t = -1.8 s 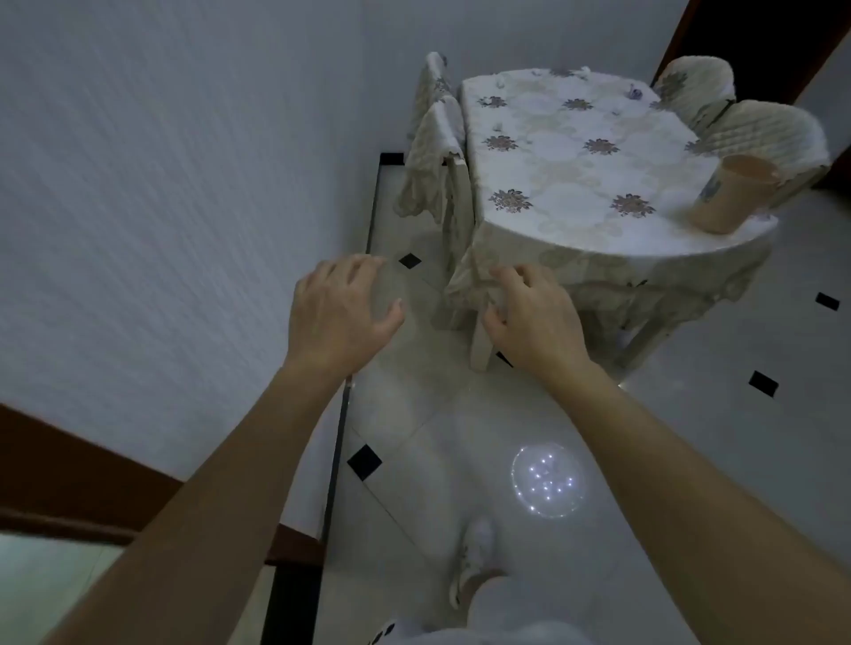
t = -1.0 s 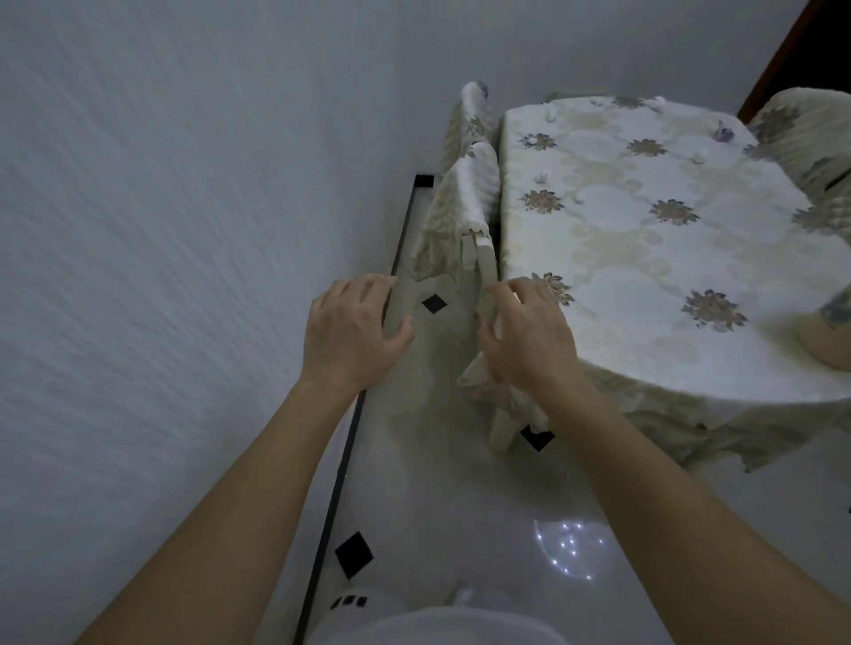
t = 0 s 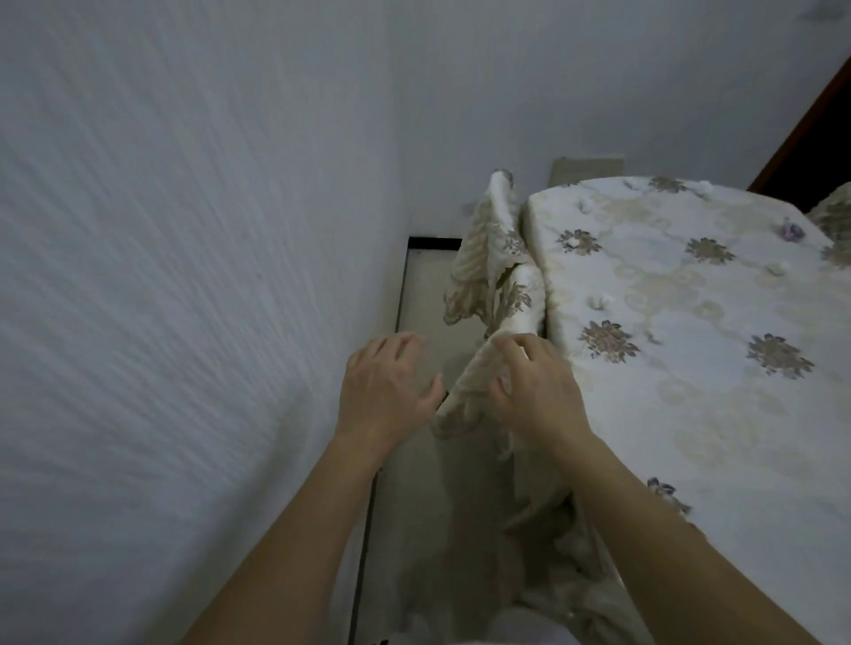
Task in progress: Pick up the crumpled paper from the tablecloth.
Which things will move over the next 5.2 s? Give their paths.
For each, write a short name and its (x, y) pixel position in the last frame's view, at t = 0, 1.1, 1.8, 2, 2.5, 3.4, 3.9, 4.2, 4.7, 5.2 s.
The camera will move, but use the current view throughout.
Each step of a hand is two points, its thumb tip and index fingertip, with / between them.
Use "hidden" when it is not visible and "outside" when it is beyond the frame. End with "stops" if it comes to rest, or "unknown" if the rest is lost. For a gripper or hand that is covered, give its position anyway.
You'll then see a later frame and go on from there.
larger crumpled white paper: (600, 302) (600, 302) (600, 302) (600, 302) (605, 310) (641, 260) (657, 227) (665, 240) (666, 313) (685, 450)
small crumpled white paper: (654, 335) (654, 335) (654, 335) (654, 335) (659, 338) (680, 282) (683, 261) (680, 275) (643, 362) (645, 514)
left hand: (437, 376)/(420, 346) (512, 207)/(511, 199) (604, 265)/(613, 270) (600, 283)/(611, 286) (598, 305)/(619, 308) (638, 261)/(647, 258) (655, 228)/(663, 226) (662, 241)/(671, 239) (658, 313)/(666, 313) (673, 451)/(685, 452)
right hand: (497, 380)/(500, 349) (538, 229)/(543, 218) (626, 311)/(646, 310) (645, 319)/(666, 325) (652, 331)/(674, 336) (681, 274)/(675, 279) (682, 251)/(679, 258) (677, 263)/(673, 272) (637, 351)/(637, 354) (641, 501)/(635, 502)

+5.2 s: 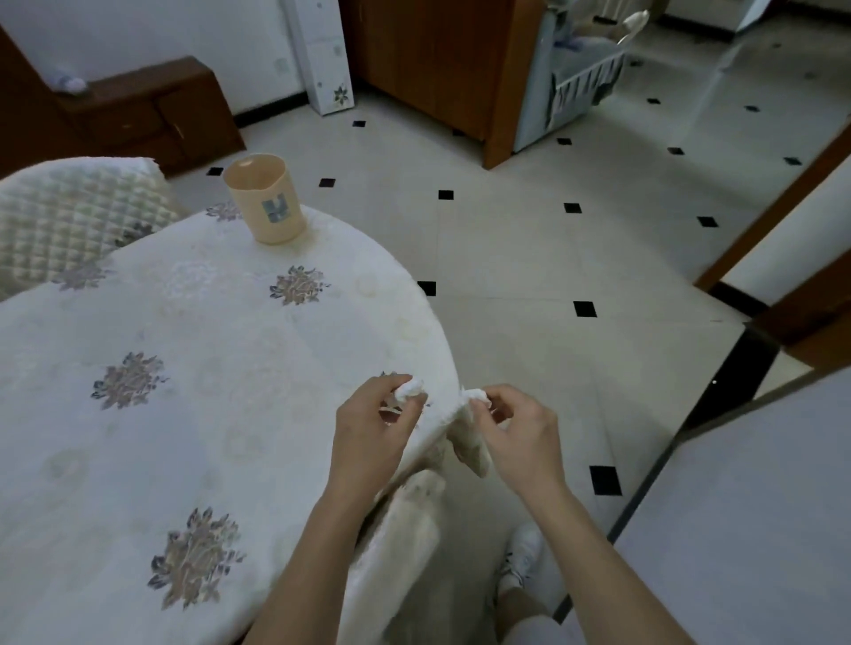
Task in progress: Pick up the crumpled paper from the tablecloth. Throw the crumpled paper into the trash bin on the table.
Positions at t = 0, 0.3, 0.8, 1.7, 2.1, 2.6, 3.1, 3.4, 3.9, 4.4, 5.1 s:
larger crumpled white paper: (410, 390) (498, 310) (534, 251) (438, 107) (396, 77) (342, 61) (268, 68) (233, 72) (230, 85) (242, 121) hidden
small crumpled white paper: (475, 396) (556, 309) (588, 251) (476, 101) (428, 70) (363, 44) (286, 56) (251, 58) (209, 78) (222, 108) hidden
left hand: (419, 397)/(419, 387) (506, 316)/(506, 308) (543, 255)/(538, 249) (444, 109)/(442, 106) (401, 81)/(401, 75) (346, 63)/(344, 61) (273, 69)/(269, 67) (238, 72)/(231, 72) (231, 83)/(227, 89) (248, 121)/(244, 126) (258, 138)/(248, 148)
right hand: (475, 401)/(475, 406) (551, 314)/(552, 328) (583, 259)/(581, 266) (475, 111)/(476, 117) (427, 77)/(428, 84) (361, 52)/(367, 55) (287, 61)/(293, 65) (251, 63)/(258, 67) (211, 80)/(215, 85) (222, 105)/(227, 116) (232, 129)/(216, 137)

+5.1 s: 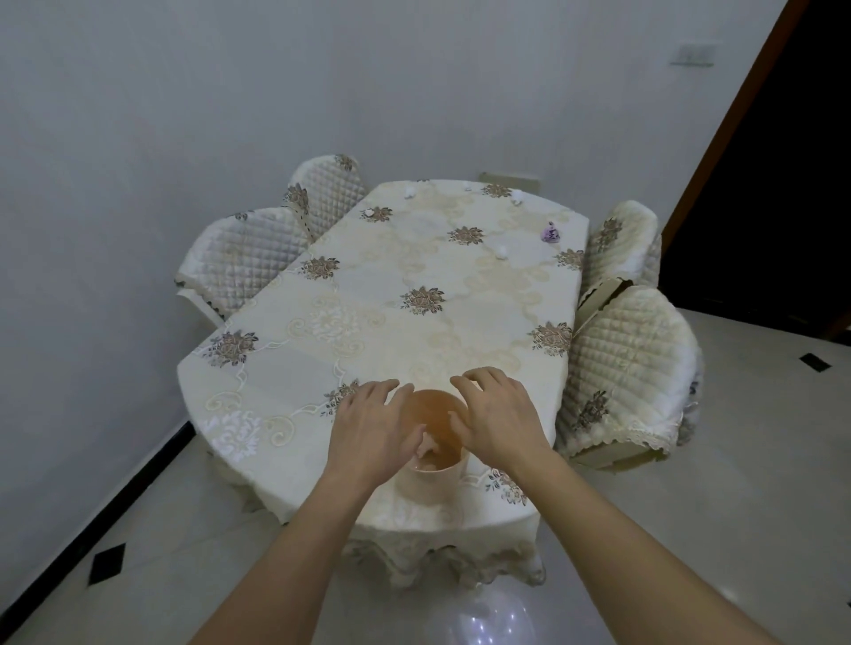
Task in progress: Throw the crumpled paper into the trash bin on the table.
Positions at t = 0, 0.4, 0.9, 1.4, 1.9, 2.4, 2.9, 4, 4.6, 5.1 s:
left hand: (420, 432)/(405, 397) (432, 393)/(417, 361) (548, 392)/(540, 353) (684, 467)/(685, 426) (778, 414)/(773, 381) outside outside/(834, 255) (778, 170)/(758, 164) (675, 161)/(658, 159) (592, 150)/(576, 151)
right hand: (457, 418)/(459, 391) (469, 379)/(472, 345) (613, 402)/(628, 369) (792, 510)/(826, 482) outside outside outside (806, 173)/(798, 168) (694, 160)/(683, 157) (604, 145)/(595, 142)

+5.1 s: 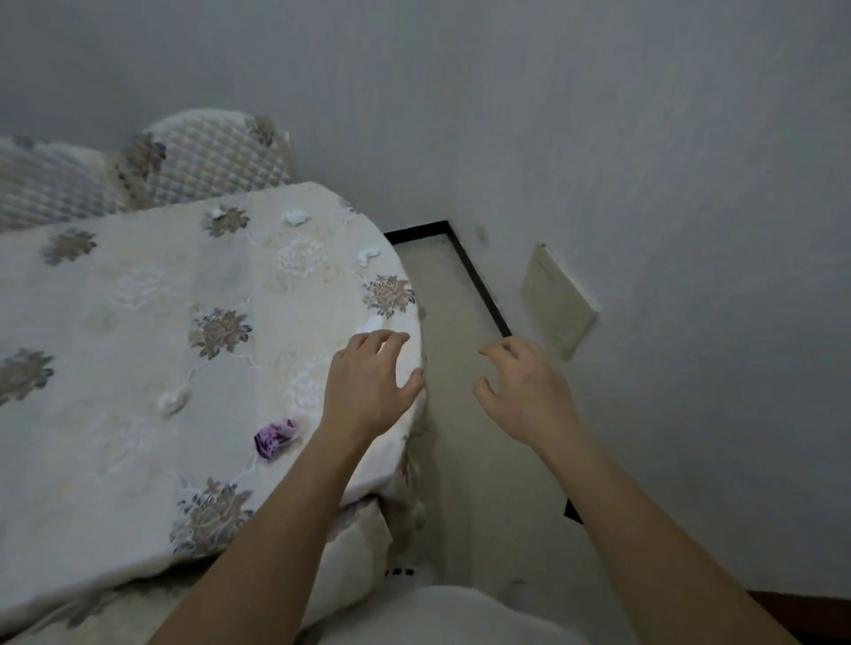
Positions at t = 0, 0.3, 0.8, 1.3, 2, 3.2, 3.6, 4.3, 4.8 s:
crumpled purple paper: (275, 438) (275, 438) (275, 438) (275, 438) (278, 422) (140, 417) (150, 366) (188, 401) outside
round white paper wad: (173, 400) (173, 400) (173, 400) (173, 400) (173, 400) (154, 346) (186, 311) (218, 333) (260, 518)
left hand: (415, 374)/(400, 345) (382, 328)/(366, 311) (312, 320)/(283, 322) (271, 430)/(239, 438) (280, 435)/(268, 427) (148, 409)/(166, 412) (158, 362)/(178, 369) (199, 394)/(219, 397) (320, 636)/(346, 616)
right hand: (483, 382)/(487, 357) (440, 320)/(439, 308) (362, 274)/(350, 266) (288, 339)/(269, 334) (226, 366)/(209, 366) (154, 347)/(156, 346) (188, 312)/(188, 316) (216, 335)/(227, 338) (269, 519)/(263, 521)

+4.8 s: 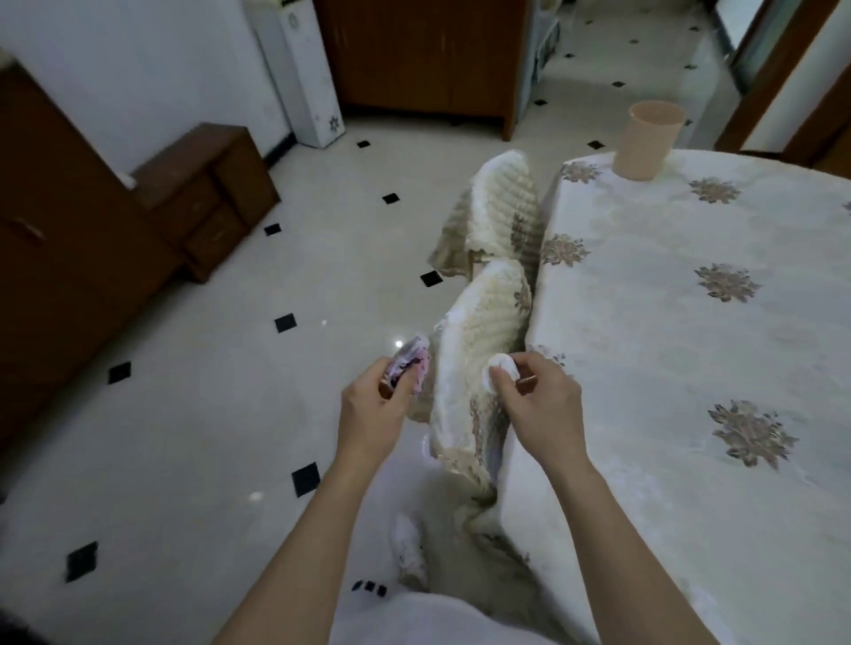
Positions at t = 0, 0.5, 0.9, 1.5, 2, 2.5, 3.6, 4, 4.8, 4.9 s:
crumpled purple paper: (408, 360) (307, 334) (256, 245) (273, 197) (349, 113) (401, 93) (540, 48) (621, 43) (694, 102) (689, 108)
round white paper wad: (501, 368) (376, 317) (306, 234) (308, 182) (386, 104) (431, 87) (556, 41) (638, 25) (672, 66) (666, 69)
left hand: (412, 371)/(411, 391) (306, 336)/(306, 353) (249, 240)/(245, 251) (265, 187)/(258, 199) (347, 103)/(343, 109) (398, 80)/(392, 83) (536, 28)/(528, 30) (619, 18)/(608, 23) (692, 61)/(687, 58) (688, 68)/(685, 61)
right hand: (495, 370)/(499, 370) (373, 318)/(376, 322) (304, 232)/(307, 237) (307, 183)/(306, 187) (386, 104)/(384, 110) (430, 86)/(428, 93) (554, 42)/(551, 44) (637, 23)/(636, 26) (673, 65)/(674, 68) (668, 67)/(668, 71)

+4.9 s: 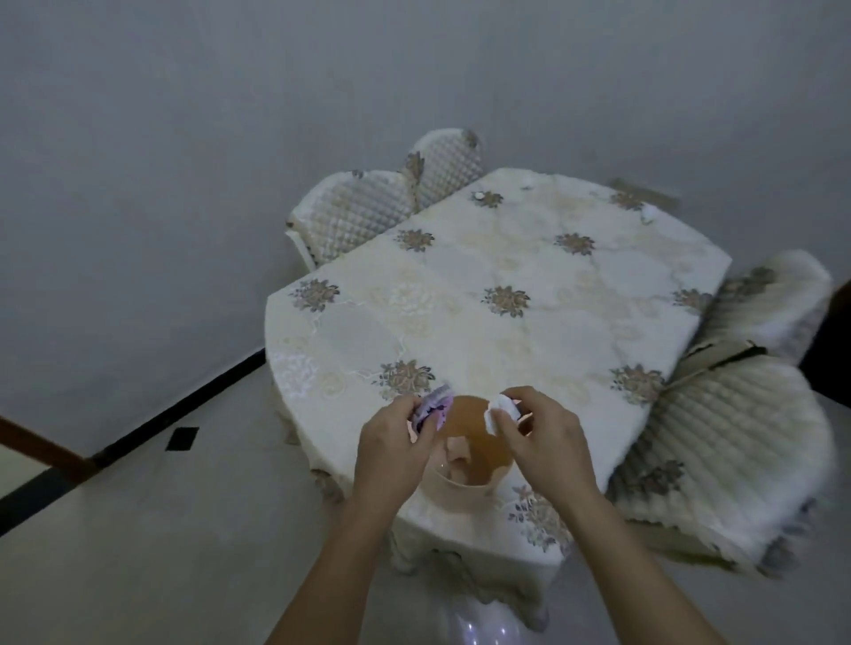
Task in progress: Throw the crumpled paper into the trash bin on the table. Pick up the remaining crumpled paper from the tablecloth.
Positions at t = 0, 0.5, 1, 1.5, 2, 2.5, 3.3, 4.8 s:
crumpled purple paper: (432, 407) (442, 437) (452, 465) (452, 465) (452, 465) (452, 465) hidden hidden
left hand: (434, 417)/(423, 433) (470, 435)/(452, 392) (471, 406)/(456, 372) (559, 398)/(545, 360) (735, 582)/(735, 521) outside outside outside
right hand: (499, 410)/(499, 408) (493, 444)/(499, 408) (504, 406)/(507, 371) (594, 415)/(608, 380) outside outside outside outside

